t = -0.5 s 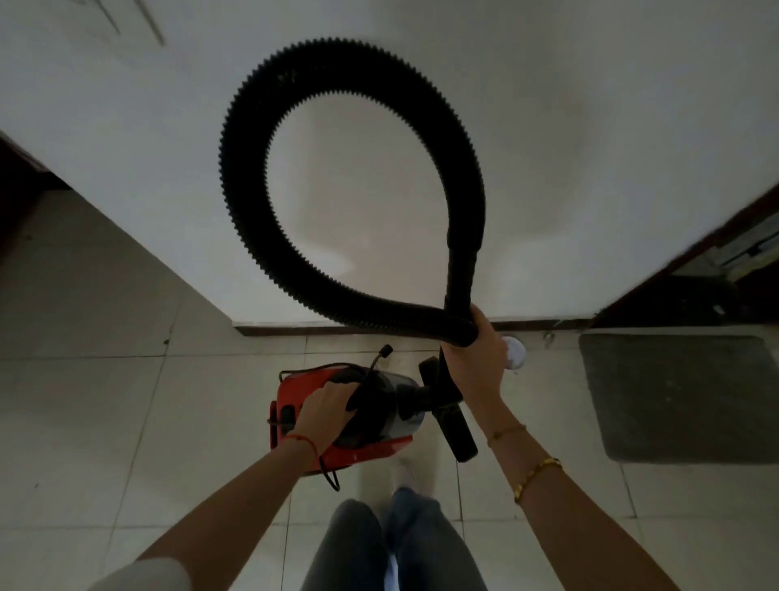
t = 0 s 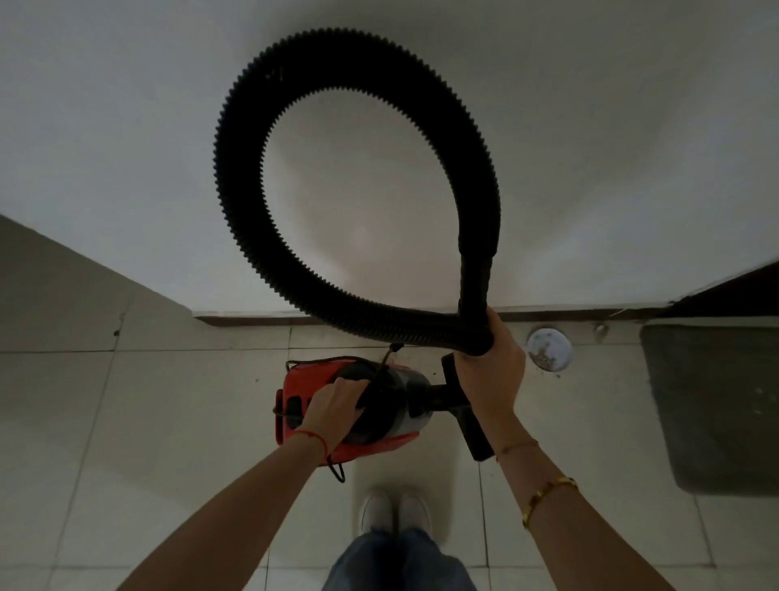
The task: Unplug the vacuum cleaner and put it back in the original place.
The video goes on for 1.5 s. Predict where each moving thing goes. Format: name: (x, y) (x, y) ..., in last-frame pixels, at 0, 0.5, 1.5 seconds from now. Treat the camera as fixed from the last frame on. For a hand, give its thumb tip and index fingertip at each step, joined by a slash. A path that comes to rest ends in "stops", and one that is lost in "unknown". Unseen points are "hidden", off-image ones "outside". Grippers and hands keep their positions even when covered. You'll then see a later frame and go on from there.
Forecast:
red and black vacuum cleaner with hose: (365, 405) (373, 382) (369, 384)
left hand: (366, 395)/(373, 385) (373, 383)/(376, 371) (371, 398)/(364, 362)
right hand: (461, 340)/(469, 306) (431, 347)/(443, 330) (407, 370)/(451, 324)

